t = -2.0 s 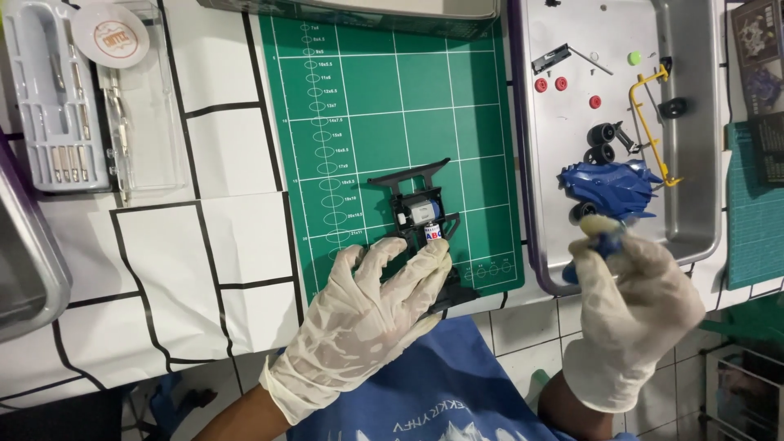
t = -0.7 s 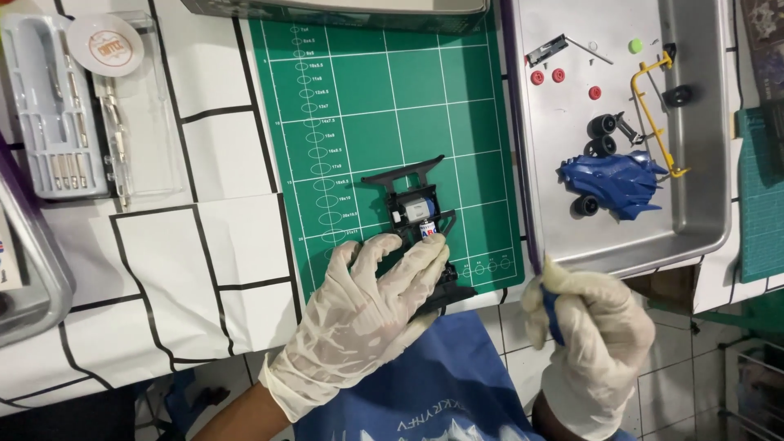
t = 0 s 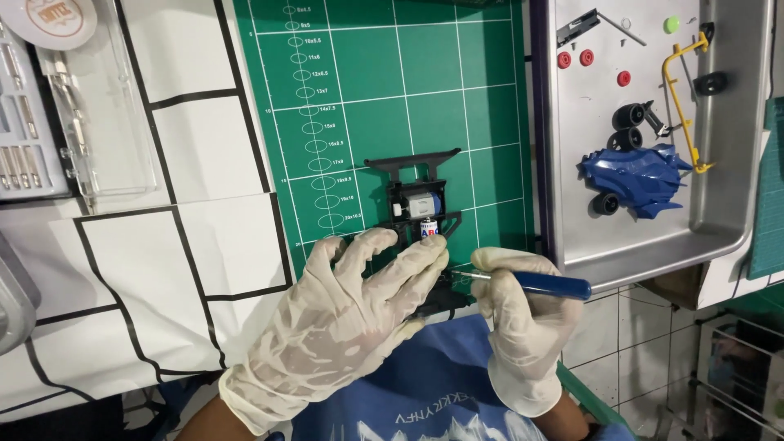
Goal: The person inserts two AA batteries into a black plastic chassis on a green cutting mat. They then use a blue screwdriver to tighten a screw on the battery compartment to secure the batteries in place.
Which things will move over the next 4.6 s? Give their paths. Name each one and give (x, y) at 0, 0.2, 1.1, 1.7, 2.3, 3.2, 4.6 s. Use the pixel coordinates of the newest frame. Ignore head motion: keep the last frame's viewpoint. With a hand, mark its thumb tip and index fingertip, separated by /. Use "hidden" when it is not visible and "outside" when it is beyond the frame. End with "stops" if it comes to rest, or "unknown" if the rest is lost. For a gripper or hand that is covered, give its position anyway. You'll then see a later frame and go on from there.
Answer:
blue screwdriver: (524, 282) (511, 271) (505, 267) (515, 270) (519, 265) (493, 218) (586, 192)
blue and white AA battery: (430, 235) (427, 234) (425, 233) (426, 233) (425, 232) (424, 232) (433, 254)
left hand: (431, 317)/(446, 246) (429, 312)/(439, 249) (431, 312)/(441, 247) (433, 319)/(442, 252) (422, 316)/(439, 250) (424, 316)/(439, 257) (423, 335)/(454, 262)
right hand: (502, 263)/(489, 268) (487, 262)/(471, 273) (481, 268)/(466, 297) (492, 266)/(476, 269) (498, 262)/(481, 256) (467, 218)/(452, 215) (577, 207)/(598, 223)

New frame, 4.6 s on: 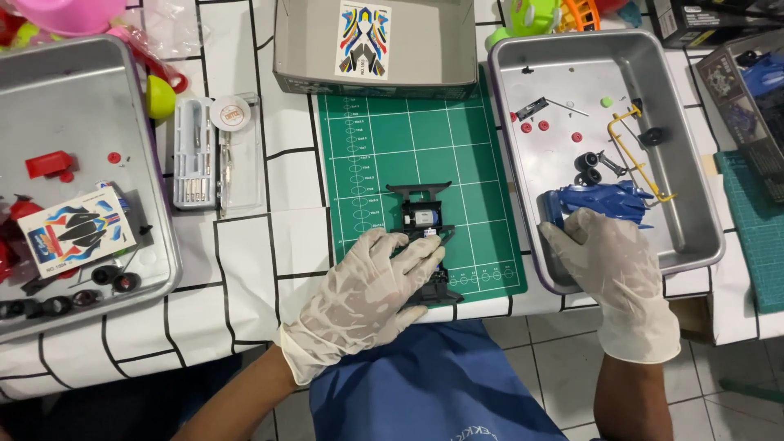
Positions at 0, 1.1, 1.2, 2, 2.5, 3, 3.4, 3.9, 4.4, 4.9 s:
blue and white AA battery: hidden hidden hidden (184, 259) (436, 358) (466, 319) (423, 249) (419, 247) (421, 252) (421, 256)
left hand: (427, 314)/(445, 249) (124, 170)/(101, 187) (114, 172)/(99, 187) (188, 252)/(162, 246) (437, 351)/(441, 329) (462, 361)/(444, 331) (452, 305)/(407, 253) (445, 297)/(408, 264) stops
right hand: (548, 225)/(573, 242) (520, 268)/(518, 263) (533, 270)/(528, 264) (532, 284)/(534, 273) (443, 357)/(439, 323) (473, 310)/(468, 289) (423, 246)/(427, 230) (417, 243)/(415, 228) (427, 267)/(406, 240) (431, 273)/(413, 251)

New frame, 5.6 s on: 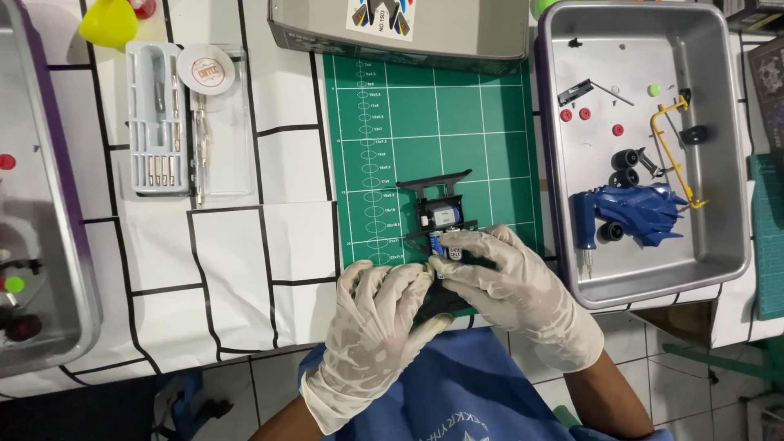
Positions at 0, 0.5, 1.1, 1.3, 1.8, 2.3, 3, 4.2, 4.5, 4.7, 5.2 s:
black plastic toy car chassis: (445, 241) (444, 239) (447, 240) (447, 238) (448, 238) (437, 244) (448, 249) (438, 268) (439, 276) (449, 258) (448, 239)
blue and white AA battery: (437, 255) (441, 253) (444, 255) (444, 252) (447, 258) (437, 266) (447, 272) (443, 278) (452, 289) (462, 247) (446, 226)
blue and white AA battery: (454, 252) (456, 249) (459, 253) (459, 249) (457, 249) (451, 264) (461, 268) (459, 267) (461, 273) (475, 255) (463, 229)
left hand: (458, 315)/(421, 277) (467, 316)/(429, 256) (451, 297)/(438, 252) (451, 293)/(448, 243) (433, 280)/(436, 251) (414, 276)/(461, 255) (452, 269)/(463, 256) (444, 293)/(436, 259) (460, 303)/(437, 267) (477, 275)/(442, 260) (477, 249)/(456, 239)
right hand: (444, 281)/(439, 269) (451, 277)/(440, 261) (459, 271)/(462, 238) (456, 272)/(488, 218) (459, 263)/(500, 237) (479, 277)/(513, 212) (430, 333)/(503, 272) (475, 340)/(496, 246) (507, 332)/(497, 237) (587, 295)/(609, 205) (588, 241)/(614, 226)

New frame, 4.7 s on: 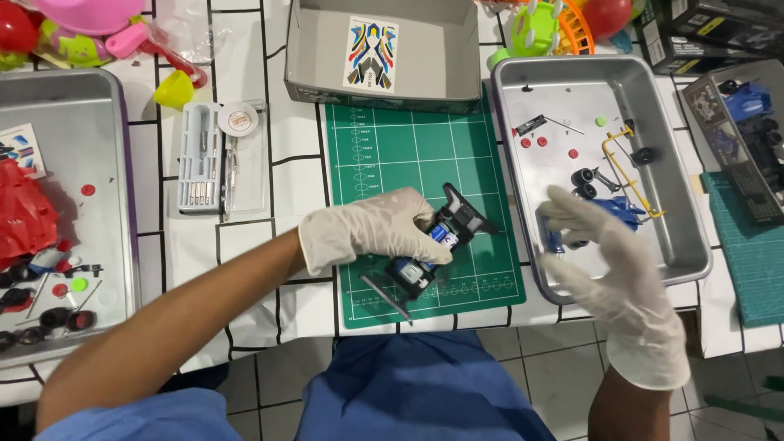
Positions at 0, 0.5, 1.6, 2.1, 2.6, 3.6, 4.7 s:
black plastic toy car chassis: (429, 250) (427, 233) (428, 236) (428, 236) (429, 233) (425, 237) (420, 238)
blue screwdriver: (554, 238) (556, 225) (493, 220) (494, 215) (495, 210) (516, 182) hidden
blue and white AA battery: (436, 236) (424, 222) (423, 231) stops
blue and white AA battery: (447, 243) (437, 224) (438, 231) stops
left hand: (449, 259)/(421, 248) (449, 238)/(433, 233) (451, 240)/(449, 223) (451, 239)/(441, 230) (450, 238)/(446, 223) (449, 235)/(426, 243) (439, 231)/(423, 238)
right hand: (537, 267)/(546, 193) (554, 241)/(574, 226) (497, 216)/(503, 200) (497, 208)/(505, 195) (498, 203)/(502, 191) (516, 184)/(495, 181) (463, 242)/(452, 220)

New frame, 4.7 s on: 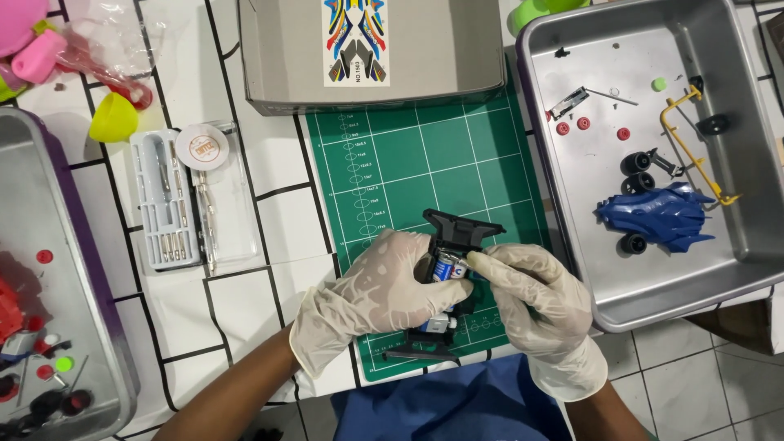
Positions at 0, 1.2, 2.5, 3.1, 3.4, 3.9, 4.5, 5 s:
blue screwdriver: hidden hidden (535, 313) (508, 286) (504, 265) (508, 258) (506, 267) (509, 243)
left hand: (465, 276)/(446, 287) (463, 288)/(447, 289) (469, 297)/(464, 264) (465, 283)/(467, 250) (466, 285)/(471, 258) (467, 289)/(454, 263) (471, 283)/(468, 257) (470, 285)/(460, 254)
right hand: (495, 281)/(480, 260) (492, 283)/(480, 259) (539, 329)/(535, 295) (498, 288)/(523, 309) (503, 268)/(511, 248) (506, 252)/(510, 240) (502, 269)/(512, 250) (518, 239)/(519, 227)

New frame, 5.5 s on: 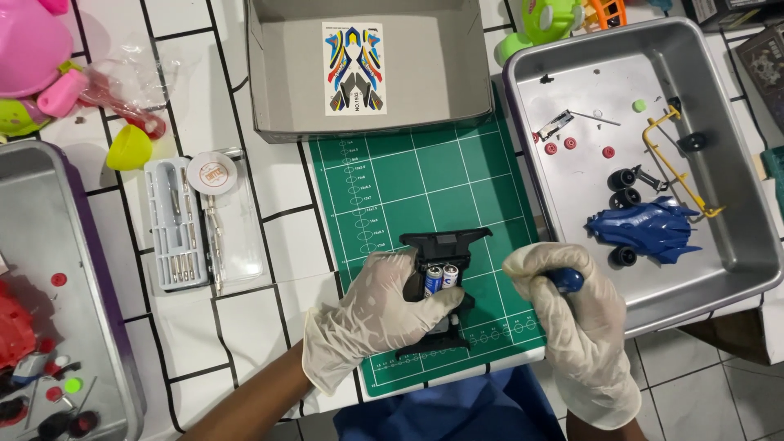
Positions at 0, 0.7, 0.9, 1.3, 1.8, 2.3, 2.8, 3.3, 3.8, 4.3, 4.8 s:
blue screwdriver: (559, 279) (495, 315) (493, 312) (528, 293) (517, 275) (516, 271) (516, 270) (517, 269) (515, 269) (513, 270) (520, 273)
left hand: (463, 294)/(454, 280) (463, 292)/(457, 263) (462, 289)/(455, 264) (458, 285)/(432, 276) (462, 291)/(448, 277) (459, 291)/(453, 280) (455, 297)/(450, 281) (454, 295)/(450, 280) (458, 293)/(454, 279) stops
right hand: (535, 280)/(536, 265) (467, 280)/(469, 267) (464, 279)/(463, 265) (496, 295)/(489, 274) (560, 291)/(535, 263) (569, 278)/(533, 257) (574, 272)/(533, 254) (571, 269)/(533, 253) (569, 268)/(532, 253) (571, 266)/(530, 250) (581, 274)/(538, 255)

